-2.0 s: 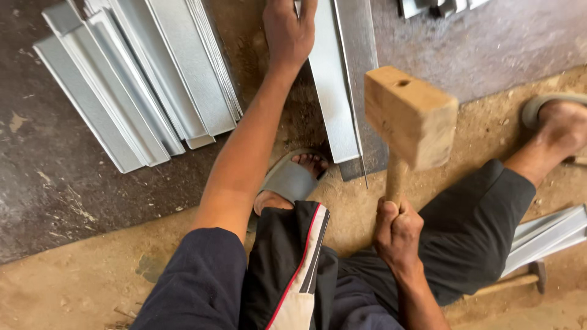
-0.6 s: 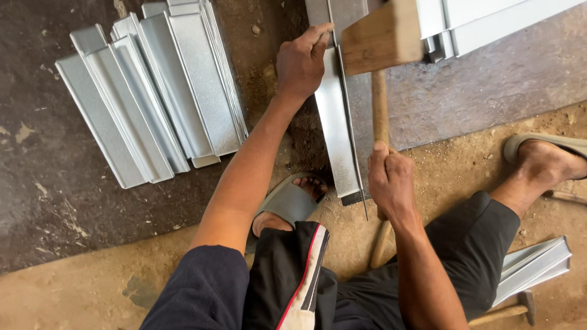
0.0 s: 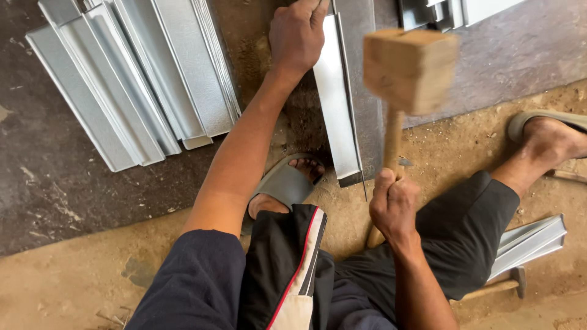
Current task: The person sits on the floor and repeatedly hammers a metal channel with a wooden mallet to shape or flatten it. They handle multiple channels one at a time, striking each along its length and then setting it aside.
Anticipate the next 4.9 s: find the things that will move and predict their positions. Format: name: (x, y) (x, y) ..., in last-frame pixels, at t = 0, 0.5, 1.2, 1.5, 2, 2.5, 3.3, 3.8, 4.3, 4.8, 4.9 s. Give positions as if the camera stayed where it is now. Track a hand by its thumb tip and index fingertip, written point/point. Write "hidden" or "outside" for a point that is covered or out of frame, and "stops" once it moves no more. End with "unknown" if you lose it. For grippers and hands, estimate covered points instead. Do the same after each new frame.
wooden mallet: (399, 105) (396, 145) (407, 108) (380, 86) (385, 65) (393, 60) (390, 94) (394, 129) (398, 162) (420, 152) (445, 149)
silver metal channel: (335, 96) (336, 98) (338, 93) (339, 93) (339, 95) (339, 95) (340, 79) (341, 86) (342, 91) (339, 89) (338, 86)
thin metal rod: (349, 92) (349, 94) (352, 84) (354, 86) (352, 87) (353, 88) (356, 76) (356, 85) (355, 92) (352, 86) (355, 85)
left hand: (326, 4)/outside (326, 2)/outside (324, 7)/outside (328, 6)/outside outside (333, 3)/outside (331, 54)/(310, 22) (329, 58)/(310, 27) (326, 65)/(313, 39) (327, 58)/(301, 28) (331, 44)/(300, 6)
right hand: (382, 166)/(380, 191) (383, 196)/(380, 214) (390, 170)/(375, 193) (387, 151)/(376, 180) (379, 134)/(381, 168) (381, 130)/(381, 159) (383, 153)/(381, 170) (387, 184)/(385, 198) (391, 212)/(386, 223) (412, 207)/(403, 224) (428, 193)/(414, 215)

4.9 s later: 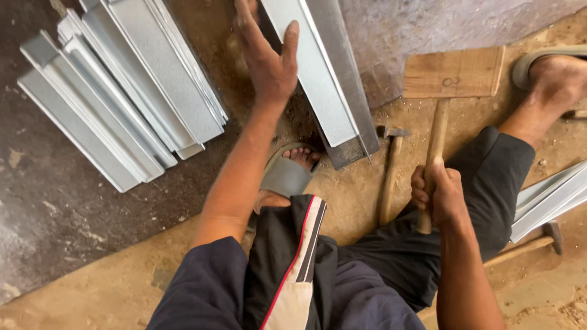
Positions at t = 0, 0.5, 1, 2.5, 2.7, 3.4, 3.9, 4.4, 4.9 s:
wooden mallet: (443, 110) (440, 112) (440, 112) (440, 112) (432, 111) (401, 147) (397, 164) (406, 164) (394, 139)
silver metal channel: (313, 68) (331, 112) (331, 133) (349, 66) (351, 76) (351, 85) (353, 85) stops
thin metal rod: (329, 62) (333, 96) (332, 115) (349, 66) (352, 78) (353, 92) (354, 91) (356, 90) (357, 85)
left hand: (297, 25)/outside (324, 85)/(296, 66) (313, 120)/(289, 104) (362, 63)/(351, 58) (357, 61)/(350, 58) (353, 65)/(337, 69) unknown
right hand: (432, 160)/(422, 185) (375, 123)/(386, 139) (379, 137)/(389, 140) (382, 120)/(384, 116) (412, 146)/(421, 152) (405, 201)/(401, 210) (406, 216)/(402, 226) (401, 209)/(395, 218) (402, 192)/(400, 206)

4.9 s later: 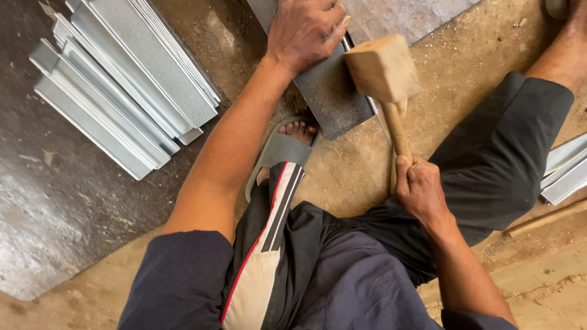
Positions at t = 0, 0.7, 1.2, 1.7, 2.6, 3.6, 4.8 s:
wooden mallet: (390, 101) (390, 60) (375, 48) (401, 100) outside outside (358, 6)
silver metal channel: (345, 44) (341, 30) (345, 37) (346, 36) (339, 25) (338, 18) (341, 29)
thin metal rod: (346, 46) (341, 30) (345, 37) (346, 36) (337, 19) (336, 13) (341, 29)
left hand: (343, 24)/(338, 17) outside outside outside (364, 64)/(354, 52) (367, 60)/(356, 49) (365, 64)/(358, 56)
right hand: (405, 159)/(405, 174) (399, 132)/(398, 154) (396, 118)/(398, 142) (418, 155)/(417, 173) (398, 89)/(392, 115) (383, 56)/(387, 89) (386, 80)/(394, 103)

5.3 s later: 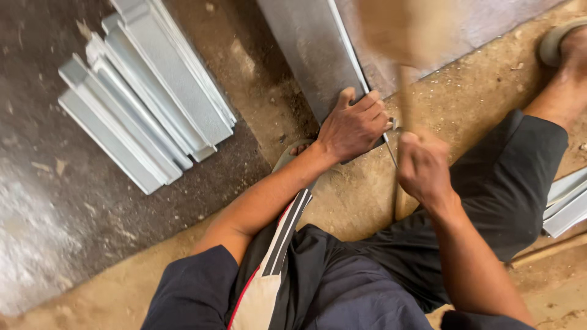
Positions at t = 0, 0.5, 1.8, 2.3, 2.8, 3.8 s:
wooden mallet: (405, 60) (442, 93) (415, 118) (420, 143) (425, 138) (416, 85)
silver metal channel: (359, 72) (359, 78) (355, 77) (353, 81) (353, 80) (329, 84)
thin metal rod: (359, 72) (359, 78) (355, 77) (354, 83) (354, 82) (334, 63)
left hand: (386, 125)/(380, 120) (384, 125)/(378, 121) (348, 34)/(336, 38) (340, 40)/(328, 43) (340, 36)/(334, 35) (327, 55)/(324, 7)
right hand: (407, 133)/(406, 152) (417, 151)/(410, 171) (418, 176)/(415, 189) (421, 200)/(419, 211) (418, 202)/(416, 209) (367, 150)/(374, 146)

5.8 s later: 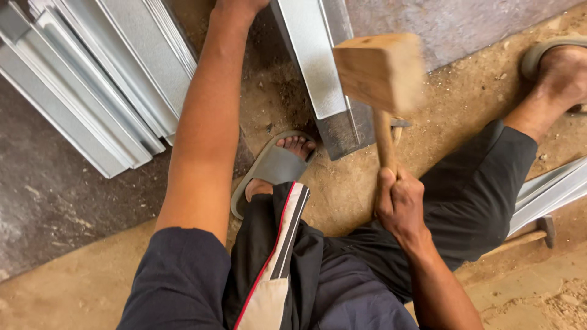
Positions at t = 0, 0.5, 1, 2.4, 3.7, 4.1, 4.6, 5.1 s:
wooden mallet: (382, 105) (385, 116) (441, 76) (440, 88) stops
silver metal channel: hidden hidden (331, 63) (560, 222) hidden (557, 211) stops
silver metal channel: (147, 46) (147, 46) (147, 46) hidden (82, 29) outside (296, 3) (307, 30)
thin metal rod: hidden hidden (342, 59) (271, 119) (332, 42) (337, 46) (321, 58) (333, 49)
right hand: (384, 170)/(382, 182) (388, 180)/(384, 191) (415, 133)/(428, 146) (501, 218)/(506, 236) (364, 169)/(360, 183) (358, 176)/(354, 192) (349, 185)/(347, 195) (359, 161)/(361, 167)

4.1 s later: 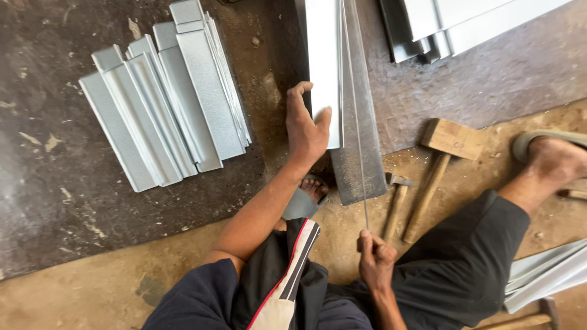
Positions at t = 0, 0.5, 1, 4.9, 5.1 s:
wooden mallet: (444, 160) (444, 160) (444, 160) (383, 187) (386, 174)
silver metal channel: (324, 72) (329, 80) (335, 100) (337, 116) (338, 115)
thin metal rod: (356, 115) (341, 122) (353, 117) (348, 121) (348, 119)
left hand: (327, 107)/(309, 88) (326, 84)/(304, 57) (352, 93)/(331, 68) (346, 83)/(330, 66) (348, 85)/(330, 60)
right hand: (364, 230)/(359, 245) (355, 238)/(352, 247) (366, 216)/(368, 222) (382, 242)/(381, 254) (382, 241)/(374, 260)

